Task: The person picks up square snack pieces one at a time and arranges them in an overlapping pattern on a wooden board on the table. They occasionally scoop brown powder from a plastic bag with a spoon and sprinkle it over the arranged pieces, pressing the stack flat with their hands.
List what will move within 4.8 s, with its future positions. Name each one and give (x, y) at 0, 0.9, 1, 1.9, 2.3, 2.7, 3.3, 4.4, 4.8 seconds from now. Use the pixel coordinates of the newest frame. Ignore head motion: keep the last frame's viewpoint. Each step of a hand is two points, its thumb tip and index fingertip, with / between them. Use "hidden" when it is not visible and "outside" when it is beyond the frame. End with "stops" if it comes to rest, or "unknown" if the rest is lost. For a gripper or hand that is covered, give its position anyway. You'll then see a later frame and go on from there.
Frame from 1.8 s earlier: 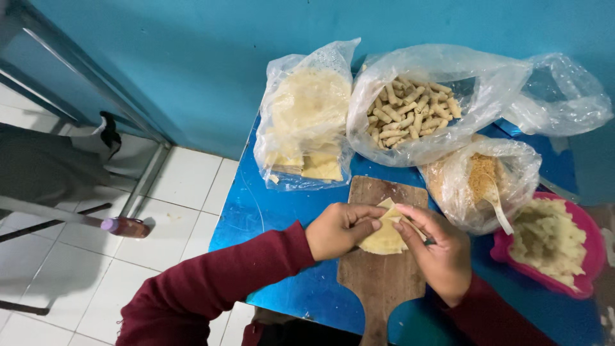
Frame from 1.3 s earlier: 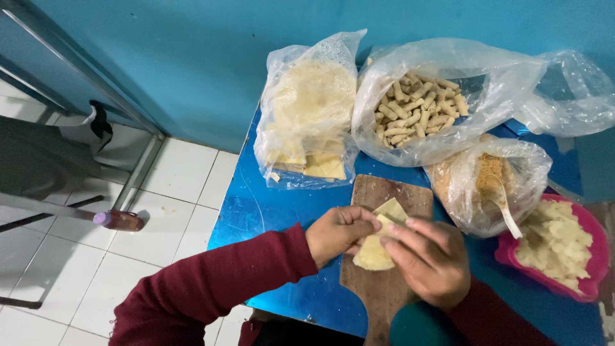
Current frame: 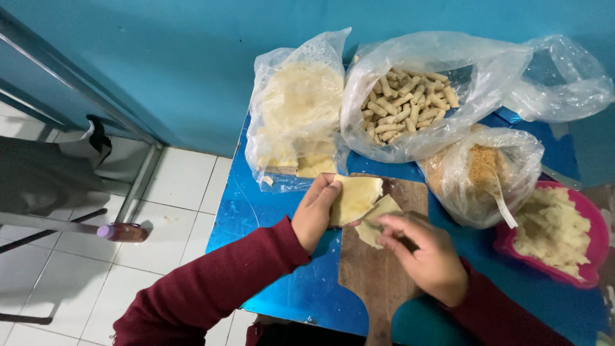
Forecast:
stack of pale yellow pastry wrappers: (354, 198) (354, 200) (354, 201) (357, 202) (355, 202) (357, 204) (357, 203) (385, 222) (387, 228)
left hand: (335, 183)/(346, 182) (338, 185)/(349, 189) (338, 186)/(349, 189) (341, 191)/(349, 191) (341, 190)/(350, 191) (342, 192)/(351, 193) (342, 189)/(351, 190) (376, 237)/(383, 203) (374, 233)/(387, 208)
right hand: (381, 241)/(379, 218) (395, 226)/(397, 202) (405, 227)/(406, 205) (401, 229)/(407, 221) (393, 248)/(395, 226) (395, 249)/(399, 230) (391, 243)/(396, 238) (391, 252)/(392, 231) (399, 239)/(396, 230)

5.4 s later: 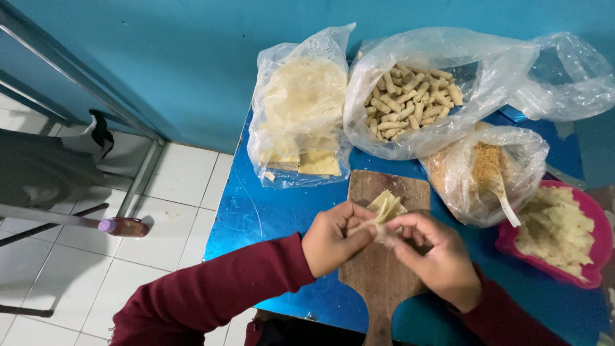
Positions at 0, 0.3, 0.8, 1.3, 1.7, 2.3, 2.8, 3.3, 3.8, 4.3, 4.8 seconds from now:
stack of pale yellow pastry wrappers: (382, 215) (383, 214) (371, 215) (351, 193) (354, 195) (360, 200) (383, 220) (362, 291) (372, 297) stops
thin pale yellow pastry wrapper: hidden hidden (430, 215) (435, 197) (380, 221) (380, 227) (380, 227) (380, 227) hidden hidden hidden
thin pale yellow pastry wrapper: hidden hidden hidden hidden hidden hidden hidden hidden hidden (440, 206) (388, 217)
left hand: (372, 232)/(375, 219) (374, 235)/(365, 229) (345, 211)/(345, 208) (327, 191)/(333, 183) (330, 191)/(337, 184) (342, 193)/(345, 193) (371, 233)/(376, 213) (343, 202)/(353, 178) (369, 233)/(373, 226) (348, 222)/(350, 214) (374, 246)/(354, 244)
right hand: (389, 247)/(388, 229) (394, 237)/(392, 230) (466, 213)/(467, 204) (436, 199)/(431, 187) (379, 252)/(374, 236) (365, 257)/(368, 239) (382, 243)/(395, 221) (372, 320)/(372, 296) (389, 243)/(393, 228) (462, 207)/(461, 194) (425, 237)/(413, 219)

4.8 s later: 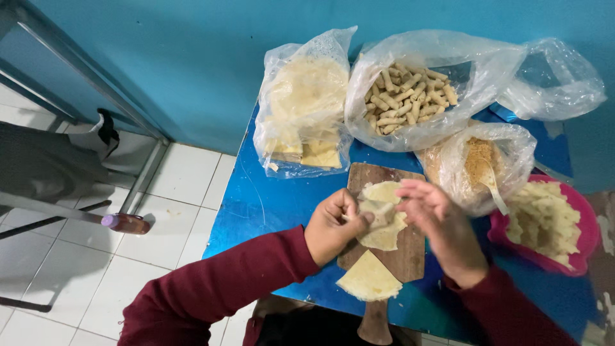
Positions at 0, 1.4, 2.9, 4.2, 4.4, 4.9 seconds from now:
stack of pale yellow pastry wrappers: (369, 278) (369, 278) (369, 278) (448, 307) (460, 336) (433, 330)
thin pale yellow pastry wrapper: (384, 191) (390, 199) (395, 201) (381, 256) stops
left hand: (371, 216)/(353, 215) (375, 213)/(381, 208) (380, 198)/(391, 196) outside (357, 326)/(365, 311) outside
right hand: (417, 208)/(407, 194) (394, 238)/(396, 230) (396, 223)/(400, 208) outside/(496, 331) outside outside

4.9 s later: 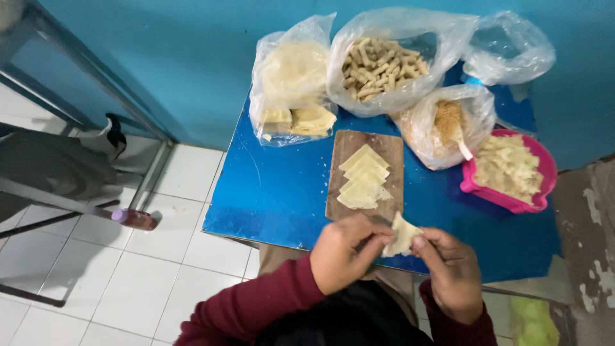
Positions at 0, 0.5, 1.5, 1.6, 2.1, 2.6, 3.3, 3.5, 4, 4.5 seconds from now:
stack of pale yellow pastry wrappers: (402, 236) (377, 209) (362, 229) (360, 227) (359, 218) (363, 235) (307, 216) (301, 224) (302, 221) (335, 216)
thin pale yellow pastry wrapper: hidden hidden hidden hidden hidden (385, 227) (406, 182) (387, 183) (345, 184) (352, 184)
left hand: (385, 242)/(388, 234) (357, 212)/(353, 207) (350, 224)/(350, 219) (349, 224)/(353, 219) (348, 224)/(349, 218) (335, 223)/(338, 218) (278, 197)/(275, 203) (287, 206)/(276, 189) (281, 200)/(274, 173) (314, 196)/(308, 168)
right hand: (419, 242)/(412, 236) (370, 211)/(372, 203) (377, 221)/(397, 199) (355, 233)/(360, 215) (358, 225)/(359, 216) (387, 223)/(384, 217) (394, 175)/(406, 167) (353, 180)/(353, 170) (331, 179)/(336, 173) (337, 210)/(345, 183)

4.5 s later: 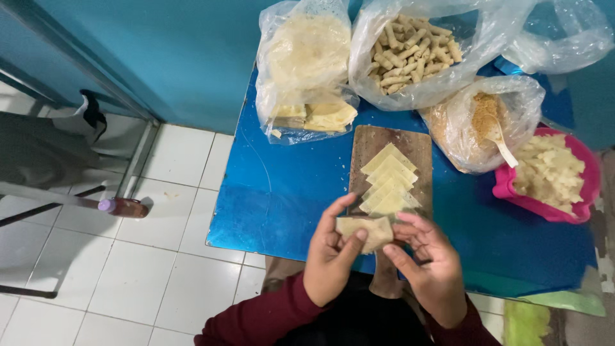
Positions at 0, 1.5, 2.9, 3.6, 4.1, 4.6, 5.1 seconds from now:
stack of pale yellow pastry wrappers: (365, 233) (393, 214) stops
thin pale yellow pastry wrapper: hidden hidden (404, 127) (402, 141) (401, 143) (389, 140) (310, 166)
small stack of yellow pastry wrappers: hidden hidden hidden hidden hidden (446, 129) (328, 109)
left hand: (363, 234)/(352, 195) (333, 109)/(331, 97) (397, 144)/(395, 106) (395, 148)/(395, 111) (393, 152)/(396, 119) (368, 135)/(391, 124) (293, 167)/(305, 148)
right hand: (390, 248)/(398, 215) (438, 215)/(445, 199) (406, 147)/(410, 129) (424, 149)/(414, 136) (412, 154)/(408, 150) (469, 111)/(457, 104) (362, 101)/(358, 76)

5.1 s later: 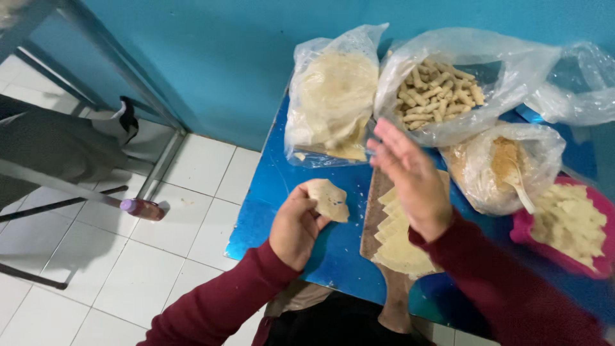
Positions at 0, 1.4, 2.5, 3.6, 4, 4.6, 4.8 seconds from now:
thin pale yellow pastry wrapper: (328, 200) (415, 274) (408, 272) stops
left hand: (312, 200)/(325, 183) (402, 268)/(421, 269) (403, 282)/(407, 256) outside/(428, 308) outside/(426, 312) stops
right hand: (384, 149)/(381, 124) (457, 295)/(465, 264) (429, 282)/(438, 251) (551, 272)/(573, 254) (555, 275)/(573, 266) (563, 279)/(592, 266) (562, 280)/(585, 268)

